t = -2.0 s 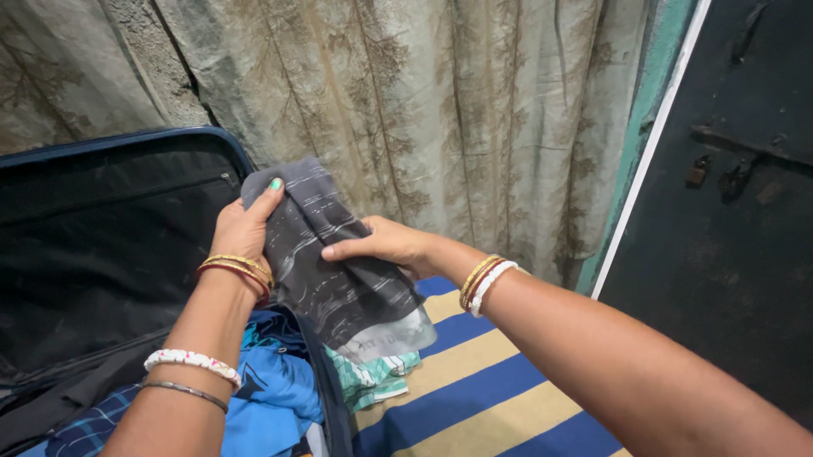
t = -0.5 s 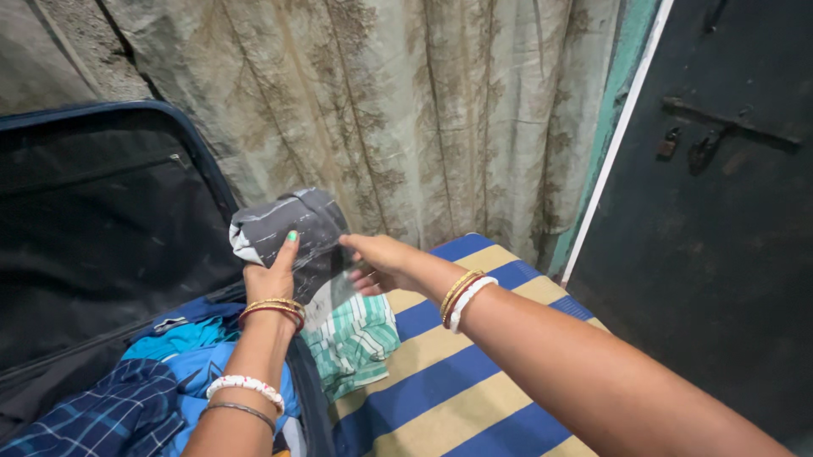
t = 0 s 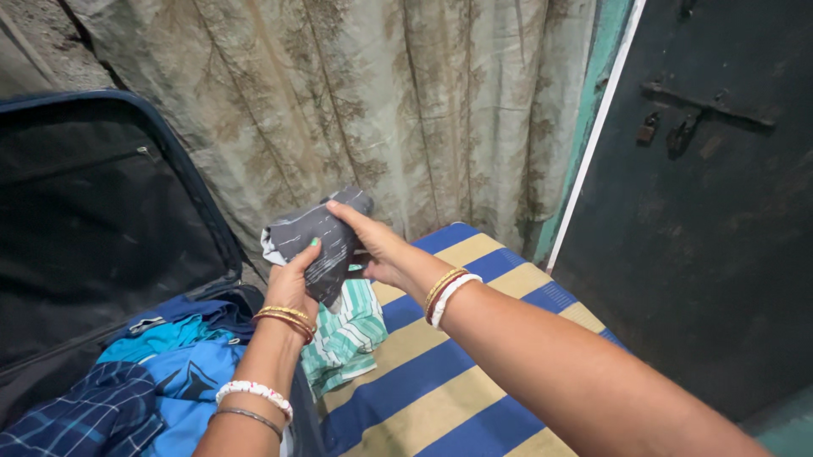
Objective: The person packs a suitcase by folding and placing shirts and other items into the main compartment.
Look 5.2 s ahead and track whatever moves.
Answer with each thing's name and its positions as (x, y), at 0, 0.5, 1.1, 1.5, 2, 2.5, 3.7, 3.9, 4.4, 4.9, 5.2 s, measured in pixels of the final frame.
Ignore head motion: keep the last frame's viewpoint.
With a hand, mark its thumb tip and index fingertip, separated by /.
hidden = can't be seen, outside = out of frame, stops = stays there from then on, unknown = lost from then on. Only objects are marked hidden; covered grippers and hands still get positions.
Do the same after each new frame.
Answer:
dark grey patterned garment: (318, 241) (364, 267) (386, 253) (385, 245) (411, 315) (403, 284) stops
left hand: (317, 244)/(313, 228) (356, 269)/(354, 253) (380, 267)/(374, 250) (384, 265)/(377, 244) (401, 325)/(388, 292) (392, 306)/(377, 281) (324, 299)/(308, 277) (279, 296)/(264, 279) (77, 388)/(18, 371) (42, 430)/(34, 411) (26, 438)/(16, 435)
right hand: (332, 206)/(327, 225) (380, 239)/(376, 241) (404, 244)/(400, 232) (406, 244)/(402, 226) (419, 306)/(416, 278) (399, 298)/(386, 274) (337, 290)/(326, 262) (282, 296)/(269, 266) (81, 398)/(83, 362) (55, 428)/(40, 370) (55, 434)/(41, 375)

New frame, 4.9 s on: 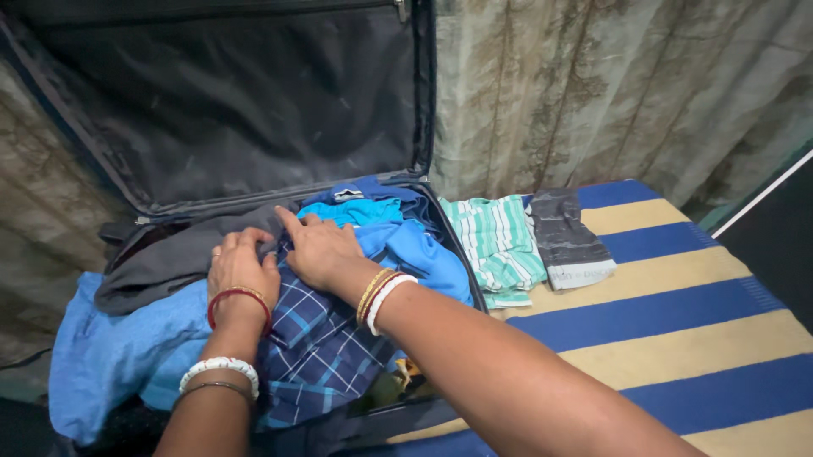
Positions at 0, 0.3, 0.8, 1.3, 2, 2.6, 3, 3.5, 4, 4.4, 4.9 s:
navy plaid shirt: (311, 349) (311, 349) (310, 341) (289, 336) (269, 302) (245, 245) (296, 153) (343, 198) (329, 179) (347, 154) (346, 147)
left hand: (273, 256)/(267, 240) (265, 259)/(259, 254) (277, 276)/(269, 251) (239, 244)/(231, 250) (209, 190)/(193, 159) (182, 27)/outside (186, 89)/(158, 56) (298, 106)/outside (225, 0)/outside (293, 6)/outside (299, 91)/(297, 90)
right hand: (291, 258)/(282, 205) (294, 263)/(285, 210) (297, 298)/(301, 265) (277, 235)/(289, 222) (251, 116)/(270, 103) (278, 27)/(273, 5) outside outside (346, 101)/outside (390, 4)/outside outside

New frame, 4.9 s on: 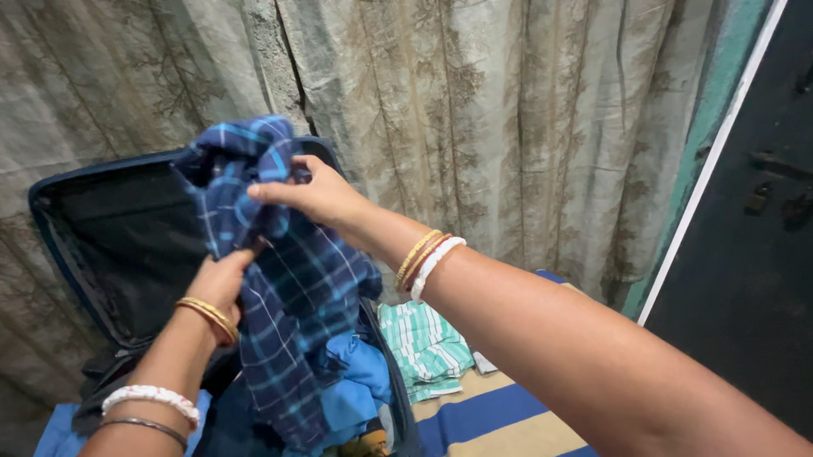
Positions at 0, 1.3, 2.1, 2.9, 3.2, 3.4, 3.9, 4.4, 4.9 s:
navy plaid shirt: (282, 273) (290, 333) (442, 298) (464, 309) (461, 300) (454, 288) (449, 257) (431, 261) (434, 215)
left hand: (257, 242)/(257, 240) (261, 279)/(268, 275) (401, 237)/(380, 252) (425, 201)/(431, 207) (418, 197)/(425, 204) (403, 181)/(412, 188) (383, 206)/(378, 169) (326, 176)/(329, 169) (326, 57)/(344, 12)
right hand: (255, 192)/(285, 162) (301, 250)/(299, 220) (439, 148)/(446, 151) (424, 172)/(436, 167) (426, 184)/(443, 187) (447, 177)/(448, 183) (464, 139)/(455, 158) (478, 160)/(465, 162) (454, 66)/(451, 21)

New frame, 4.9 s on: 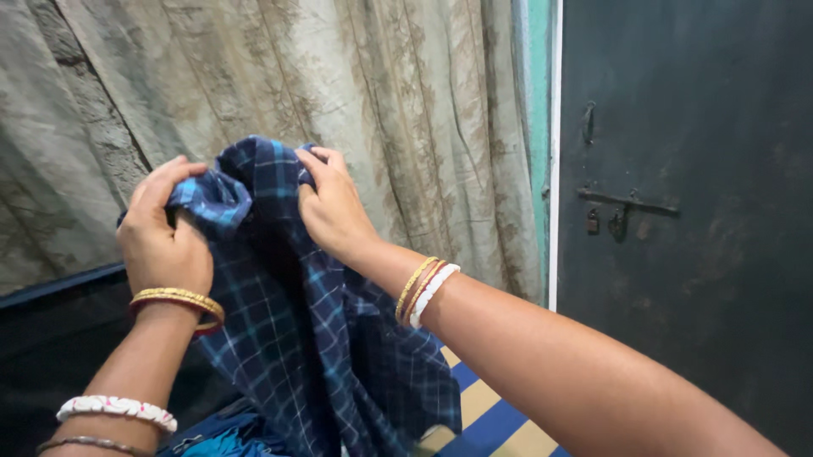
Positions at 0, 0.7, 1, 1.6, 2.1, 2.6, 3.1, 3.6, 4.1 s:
navy plaid shirt: (318, 311) (319, 349) (315, 357) (338, 368) (340, 365) (317, 334) (351, 323) (346, 286) (351, 253)
left hand: (184, 201)/(195, 165) (232, 307)/(209, 298) (226, 310)/(234, 305) (276, 296)/(261, 312) (287, 235)/(294, 240) (257, 228)/(262, 209) (301, 292)/(303, 290) (291, 303)/(300, 302) (245, 219)/(253, 209)
right hand: (308, 185)/(299, 152) (349, 235)/(334, 232) (341, 245)/(342, 254) (349, 273)/(347, 272) (299, 221)/(293, 232) (272, 245)/(281, 222) (308, 212)/(304, 210) (326, 168)/(329, 176) (330, 80)/(336, 96)

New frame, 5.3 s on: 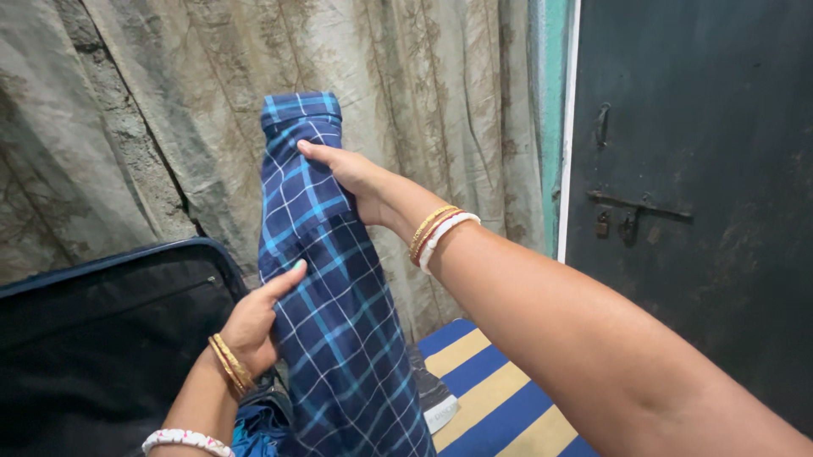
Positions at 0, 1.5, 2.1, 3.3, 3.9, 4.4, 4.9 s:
navy plaid shirt: (333, 292) (314, 355) (204, 360) (161, 393) (132, 397) (124, 394) (194, 356)
left hand: (302, 265)/(325, 271) (263, 292)/(274, 277) (96, 222)/(125, 220) (16, 324)/(4, 305) outside (15, 282)/(3, 273) (84, 246)/(93, 239)
right hand: (297, 143)/(283, 176) (276, 209)/(273, 231) (176, 237)/(169, 239) (128, 257)/(133, 256) (105, 259)/(92, 246) (104, 330)/(139, 262) (218, 303)/(207, 305)

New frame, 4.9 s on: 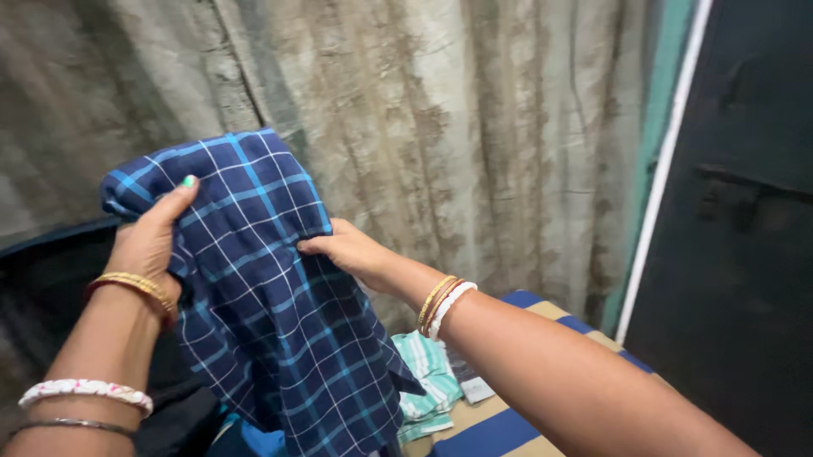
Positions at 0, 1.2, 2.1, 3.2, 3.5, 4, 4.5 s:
navy plaid shirt: (280, 292) (485, 282) (488, 300) (457, 286) (440, 279) (376, 287) (343, 282)
left hand: (191, 179)/(198, 173) (442, 234)/(425, 247) (451, 231)/(456, 209) (424, 247)/(448, 223) (402, 257)/(427, 201) (339, 259)/(361, 200) (313, 256)/(308, 179)
right hand: (301, 245)/(291, 246) (489, 212)/(485, 197) (517, 284)/(515, 255) (475, 234)/(480, 209) (441, 216)/(451, 207) (382, 208)/(390, 215) (334, 198)/(338, 215)

